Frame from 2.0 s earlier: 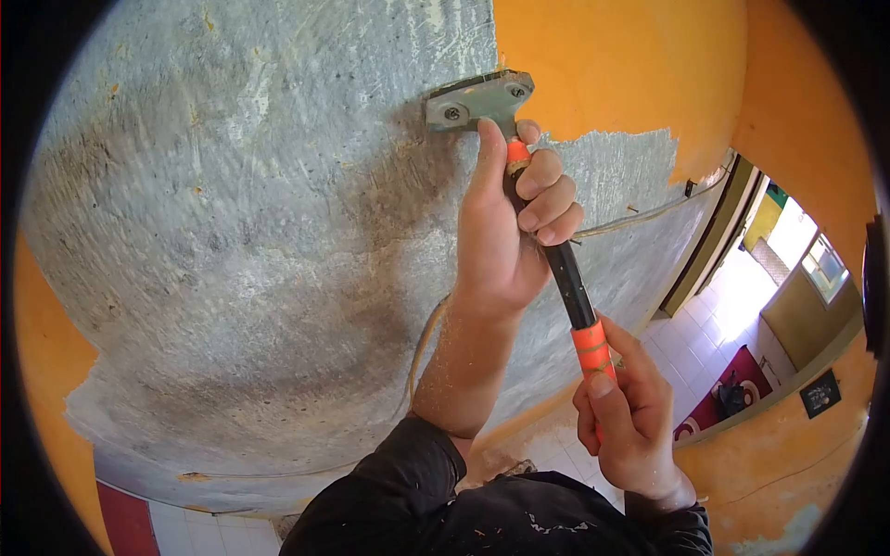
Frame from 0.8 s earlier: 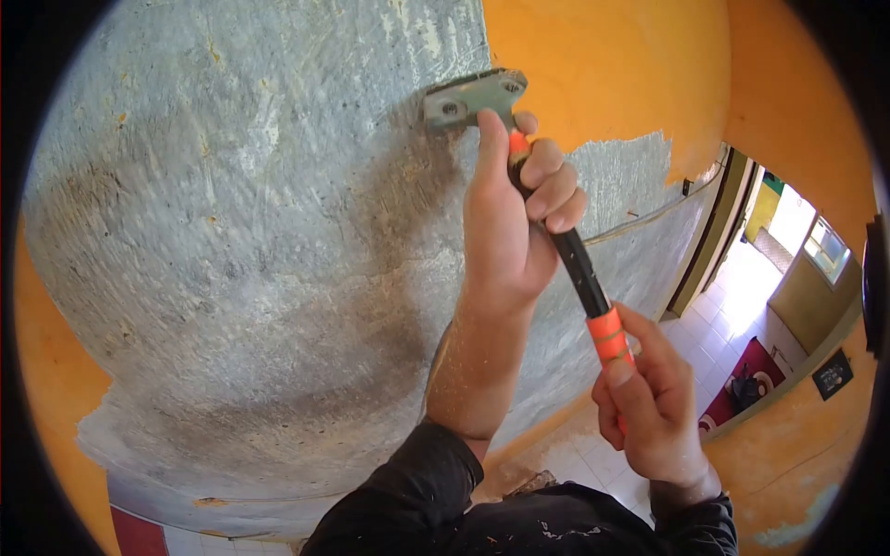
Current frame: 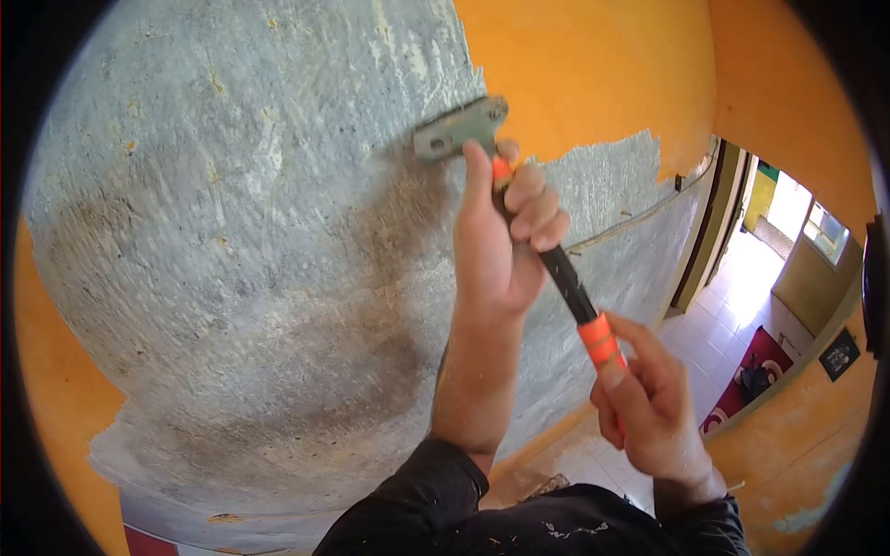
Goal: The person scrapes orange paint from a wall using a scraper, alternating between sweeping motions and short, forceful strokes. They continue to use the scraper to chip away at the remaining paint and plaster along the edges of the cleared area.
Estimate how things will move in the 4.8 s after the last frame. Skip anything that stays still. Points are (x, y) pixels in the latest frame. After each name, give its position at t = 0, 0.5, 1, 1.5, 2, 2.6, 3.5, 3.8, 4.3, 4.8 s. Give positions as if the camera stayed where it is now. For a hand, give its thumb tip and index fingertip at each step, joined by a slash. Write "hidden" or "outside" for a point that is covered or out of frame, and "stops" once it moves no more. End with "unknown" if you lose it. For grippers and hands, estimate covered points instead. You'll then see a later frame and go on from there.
paint scraper with black and orange handle: (547, 247) (556, 209) (550, 229) (565, 162) (557, 190) (570, 135) (575, 78) (570, 63) (580, 101) (548, 8)
left hand: (466, 140)/(511, 147) (458, 110)/(507, 115) (461, 122)/(508, 126) (447, 60)/(501, 63) (449, 72)/(501, 77) (439, 25)/(497, 30) outside outside outside outside
right hand: (609, 358)/(598, 313) (618, 339)/(606, 291) (618, 343)/(605, 295) (633, 299)/(615, 251) (628, 297)/(611, 249) (645, 259)/(617, 216) (675, 210)/(625, 171) (675, 180)/(621, 156) (687, 186)/(631, 153) (655, 104)/(604, 94)

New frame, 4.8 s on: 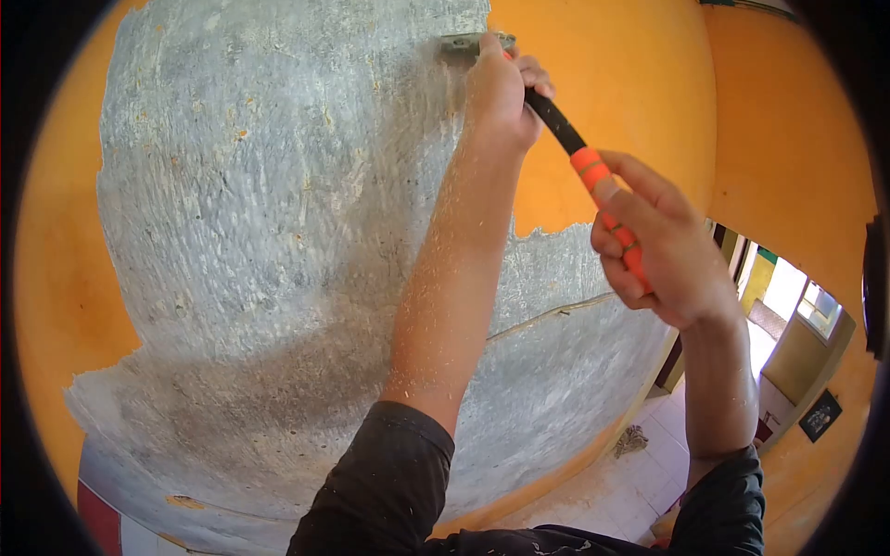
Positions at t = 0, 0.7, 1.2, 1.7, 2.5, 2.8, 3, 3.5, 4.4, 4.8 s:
paint scraper with black and orange handle: (562, 129) (567, 176) (567, 98) (578, 116) (567, 76) (568, 296) (572, 394) (569, 416) (581, 288) (586, 287)
left hand: (485, 42)/(513, 62) (489, 72)/(522, 90) (493, 17)/(517, 37) (497, 20)/(519, 37) outside/(511, 16) (525, 197)/(548, 214) (557, 333)/(575, 342) (539, 368)/(563, 368) (541, 213)/(564, 228) (545, 214)/(569, 226)
right hand: (605, 196)/(584, 188) (607, 238)/(589, 218) (614, 157)/(592, 147) (634, 155)/(607, 147) (618, 119)/(591, 113) (605, 380)/(591, 346) (589, 459)/(575, 440) (598, 465)/(583, 455) (618, 330)/(581, 336) (623, 326)/(588, 333)

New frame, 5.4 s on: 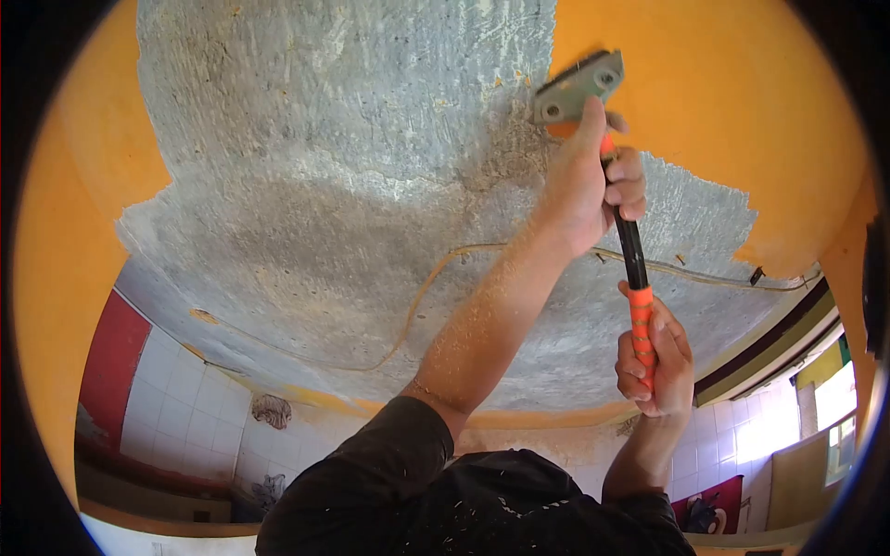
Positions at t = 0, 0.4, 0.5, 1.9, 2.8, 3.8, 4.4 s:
paint scraper with black and orange handle: (626, 222) (626, 216) (612, 201) (588, 225) (550, 252) (551, 263) (572, 264)
left hand: (581, 94)/(622, 126) (584, 92)/(622, 123) (567, 84)/(606, 114) (572, 91)/(600, 125) (550, 150)/(573, 182) (564, 163)/(580, 196) (582, 171)/(598, 202)
right hand: (658, 305)/(621, 283) (669, 297)/(631, 275) (658, 295)/(619, 273) (618, 311)/(582, 286) (565, 341)/(536, 316) (554, 350)/(528, 319) (575, 345)/(546, 321)

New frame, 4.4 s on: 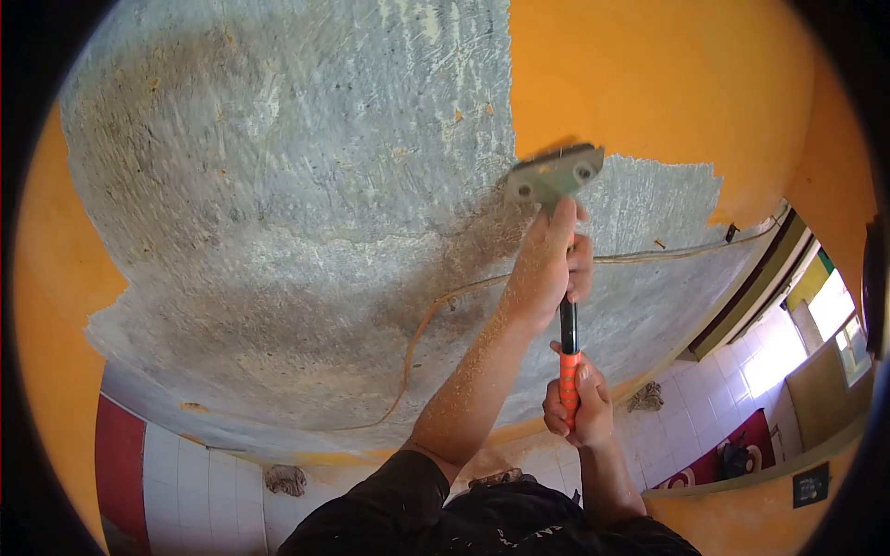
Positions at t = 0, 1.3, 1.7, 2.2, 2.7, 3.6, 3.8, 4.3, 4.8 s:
paint scraper with black and orange handle: (569, 289) (552, 234) (550, 246) (593, 329) (580, 334) (562, 328) (561, 338) (565, 333) (571, 334)
left hand: (564, 196)/(583, 221) (516, 136)/(553, 156) (518, 153)/(552, 173) (604, 271)/(603, 286) (578, 276)/(590, 286) (559, 263)/(573, 276) (564, 274)/(574, 288) (565, 267)/(578, 280) (566, 263)/(578, 277)
right hand: (587, 364)/(551, 346) (592, 314)/(553, 306) (586, 325)/(548, 318) (605, 389)/(574, 379) (593, 391)/(568, 383) (578, 379)/(553, 369) (576, 384)/(551, 377) (581, 380)/(557, 372) unknown

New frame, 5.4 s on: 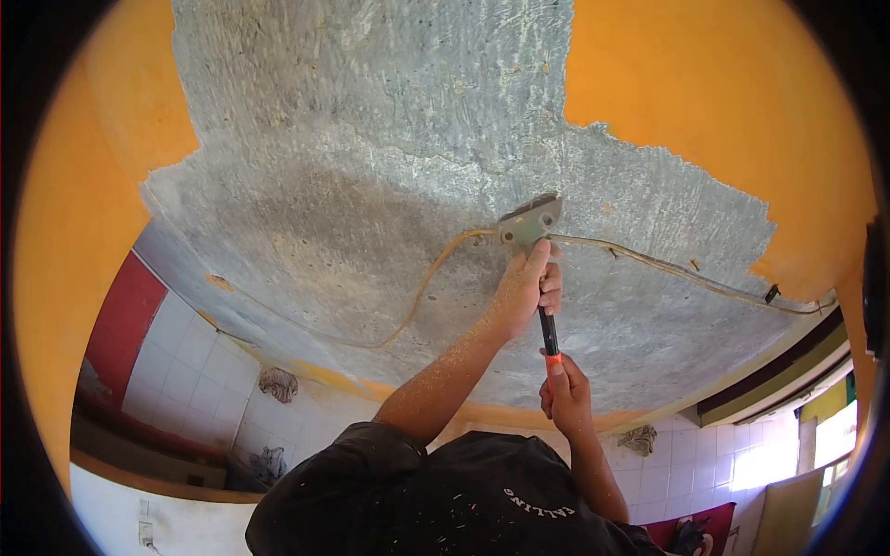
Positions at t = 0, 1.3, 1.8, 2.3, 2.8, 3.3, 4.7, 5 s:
paint scraper with black and orange handle: (545, 309) (554, 293) (556, 312) (544, 312) (565, 287) (568, 263) stops
left hand: (543, 245)/(560, 261) (511, 230)/(552, 238) (564, 243)/(580, 266) (562, 244)/(575, 268) (595, 209)/(609, 234) (604, 182)/(611, 206) (606, 183)/(599, 204) (611, 175)/(605, 198)
right hand: (556, 363)/(542, 358) (594, 361)/(594, 349) (562, 374)/(547, 370) (540, 373)/(523, 364) (553, 354)/(527, 335) (555, 334)/(523, 314) (557, 334)/(527, 313) (563, 329)/(531, 311)

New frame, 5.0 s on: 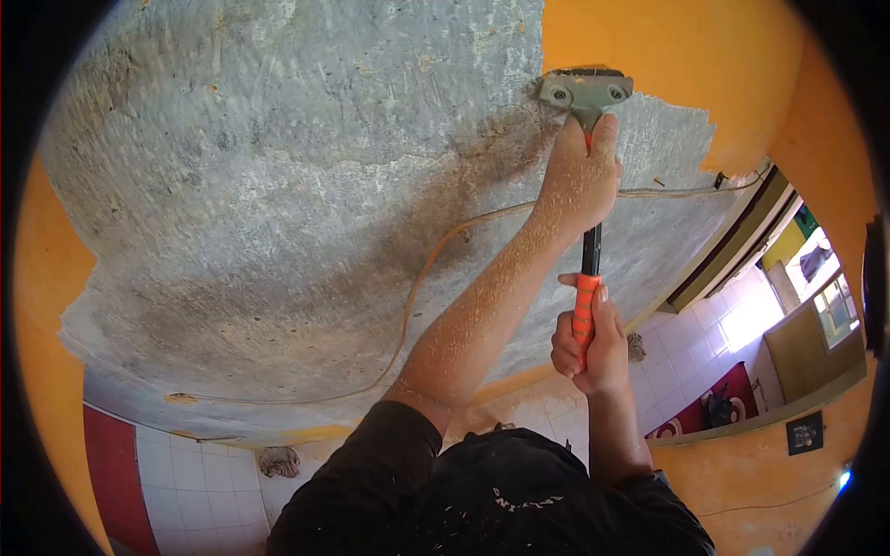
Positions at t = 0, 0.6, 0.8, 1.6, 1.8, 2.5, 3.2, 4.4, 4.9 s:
paint scraper with black and orange handle: (594, 225) (593, 229) (599, 206) (603, 201) (602, 224) (607, 218) (609, 207) (594, 197) (590, 185)
left hand: (610, 127)/(605, 151) (609, 134)/(609, 153) (613, 114)/(613, 133) (607, 108)/(607, 125) (607, 125)/(604, 138) (611, 120)/(609, 135) (613, 111)/(609, 128) (543, 108)/(586, 120) (545, 92)/(584, 110)
right hand: (606, 290)/(561, 286) (608, 290)/(564, 290) (614, 276)/(570, 278) (619, 272)/(578, 277) (621, 283)/(579, 287) (626, 276)/(584, 279) (628, 269)/(585, 269) (632, 304)/(637, 265) (634, 306)/(637, 269)

